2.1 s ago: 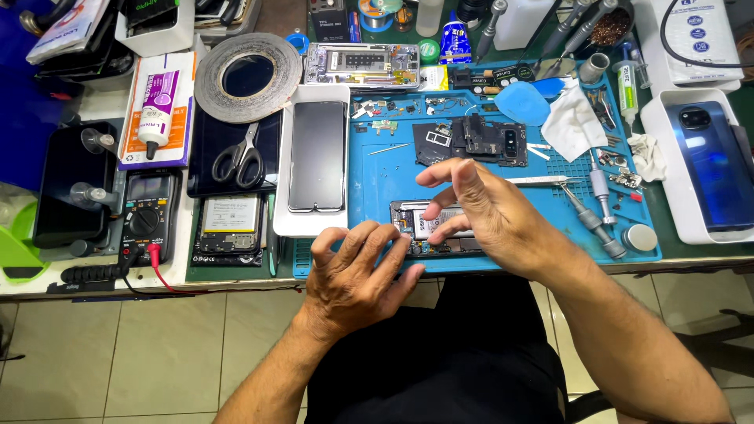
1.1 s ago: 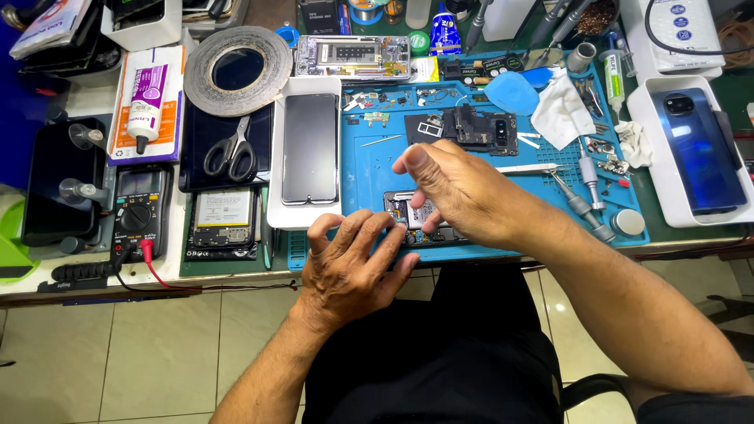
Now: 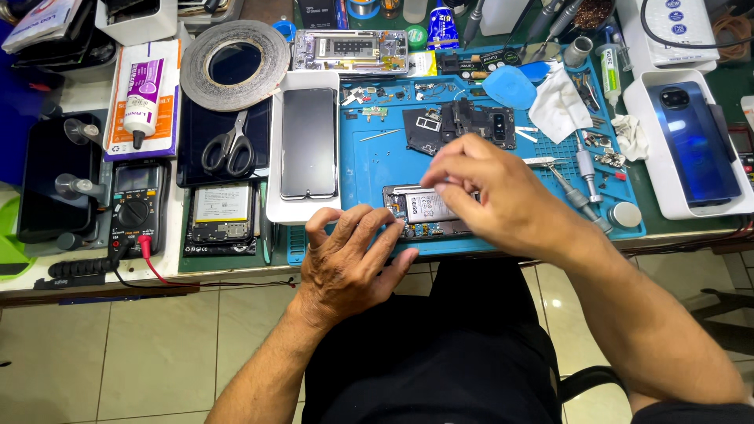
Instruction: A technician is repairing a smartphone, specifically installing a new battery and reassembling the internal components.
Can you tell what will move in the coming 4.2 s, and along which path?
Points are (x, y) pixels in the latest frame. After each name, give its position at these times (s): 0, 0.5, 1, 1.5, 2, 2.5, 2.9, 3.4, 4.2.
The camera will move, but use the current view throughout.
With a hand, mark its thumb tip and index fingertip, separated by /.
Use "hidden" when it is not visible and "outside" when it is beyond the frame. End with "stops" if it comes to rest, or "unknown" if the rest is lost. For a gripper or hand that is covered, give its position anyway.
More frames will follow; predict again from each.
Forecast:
left hand: (411, 247)/(400, 226) (414, 245)/(405, 229) (414, 245)/(406, 228) (415, 244)/(411, 229) (415, 242)/(416, 225) (413, 244)/(415, 225) (417, 243)/(423, 227) stops
right hand: (439, 185)/(423, 182) (450, 239)/(429, 227) (447, 238)/(424, 224) (456, 237)/(429, 227) (451, 237)/(425, 227) (461, 236)/(435, 225) (501, 204)/(482, 191) (506, 200)/(488, 191) (511, 201)/(494, 190)

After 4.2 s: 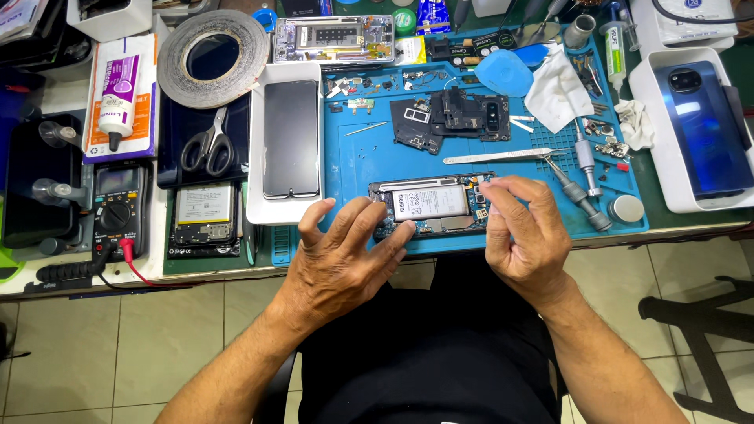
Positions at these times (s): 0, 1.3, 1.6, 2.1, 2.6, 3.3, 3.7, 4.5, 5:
left hand: (401, 246)/(407, 228) (404, 250)/(402, 232) (402, 249)/(391, 228) (401, 249)/(386, 226) (402, 248)/(386, 228) (401, 249)/(384, 227) (404, 248)/(391, 229) (417, 238)/(411, 238) (416, 237)/(409, 234)
right hand: (499, 199)/(481, 188) (453, 191)/(432, 170) (431, 187)/(417, 151) (415, 184)/(403, 149) (372, 170)/(377, 149) (372, 147)/(401, 189) (442, 224)/(431, 207) (440, 237)/(431, 233) (446, 238)/(433, 235)

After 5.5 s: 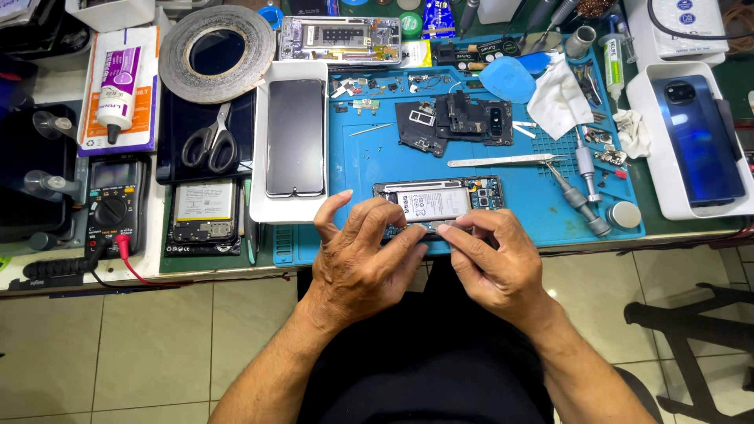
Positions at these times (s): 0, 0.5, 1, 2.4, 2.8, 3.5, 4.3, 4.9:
right hand: (452, 238)/(441, 232) (451, 239)/(438, 230) (452, 237)/(439, 230) (464, 236)/(426, 226) (464, 239)/(429, 228) (472, 239)/(433, 229) (470, 239)/(438, 225) (471, 238)/(438, 225)

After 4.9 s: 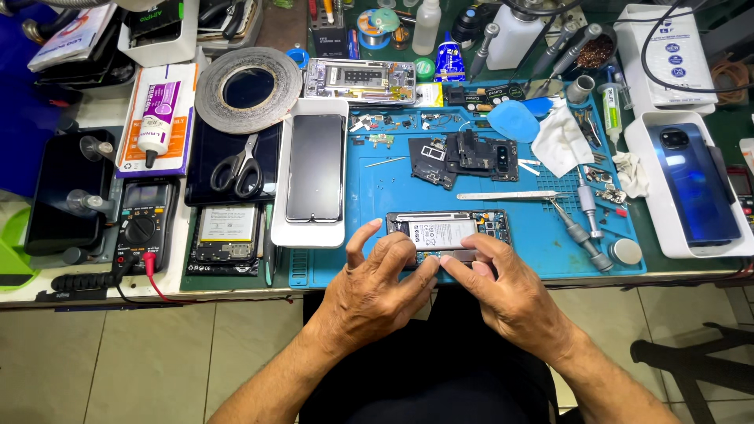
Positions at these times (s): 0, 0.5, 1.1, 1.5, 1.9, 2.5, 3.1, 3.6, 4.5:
right hand: (479, 270)/(448, 257) (477, 269)/(446, 256) (476, 267)/(445, 256) (477, 267)/(447, 255) (481, 266)/(448, 255) (477, 268)/(448, 256) (485, 173)/(476, 128) (487, 173)/(473, 128) (490, 171)/(486, 102)

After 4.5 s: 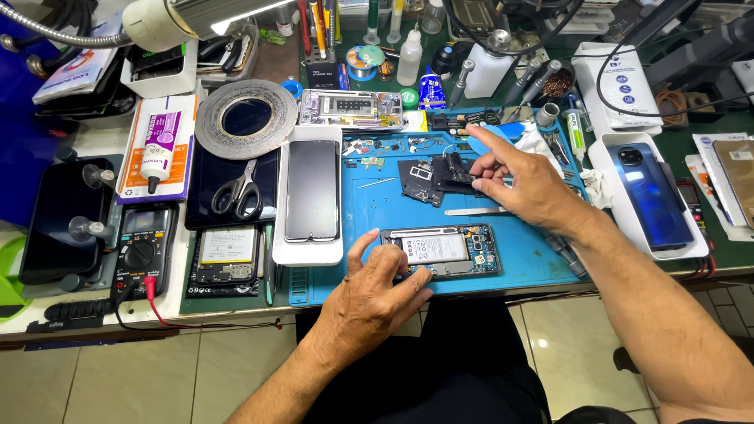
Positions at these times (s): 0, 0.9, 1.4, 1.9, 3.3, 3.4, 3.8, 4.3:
left hand: (427, 287)/(419, 276) (428, 286)/(421, 278) (428, 285)/(423, 276) (428, 285)/(420, 276) (427, 284)/(420, 251) stops
right hand: (475, 188)/(467, 127) (508, 184)/(499, 127) (500, 191)/(488, 137) (476, 194)/(460, 169) (522, 217)/(516, 191) (510, 220)/(503, 199) (502, 208)/(501, 196) (540, 243)/(541, 217)

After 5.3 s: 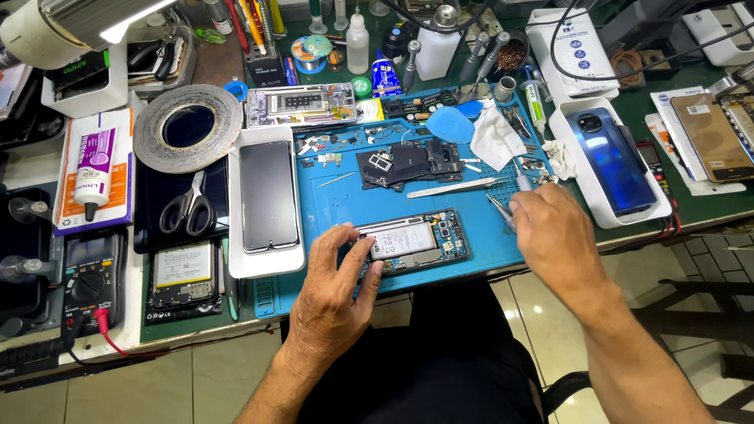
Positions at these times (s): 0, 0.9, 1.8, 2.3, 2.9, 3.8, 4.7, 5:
thin metal pry tool: hidden (500, 222) (482, 218) (506, 204) (501, 203) (501, 214) stops
left hand: (376, 263)/(370, 239) (374, 259)/(367, 239) (370, 260)/(361, 241) (372, 260)/(365, 242) (370, 260)/(361, 240) (365, 258)/(360, 251) stops
right hand: (512, 205)/(512, 196) (504, 223)/(502, 213) (492, 216)/(496, 219) (509, 202)/(516, 186) (502, 214)/(509, 204) (347, 192)/(352, 192) (339, 191)/(343, 196) (342, 200)/(348, 202)

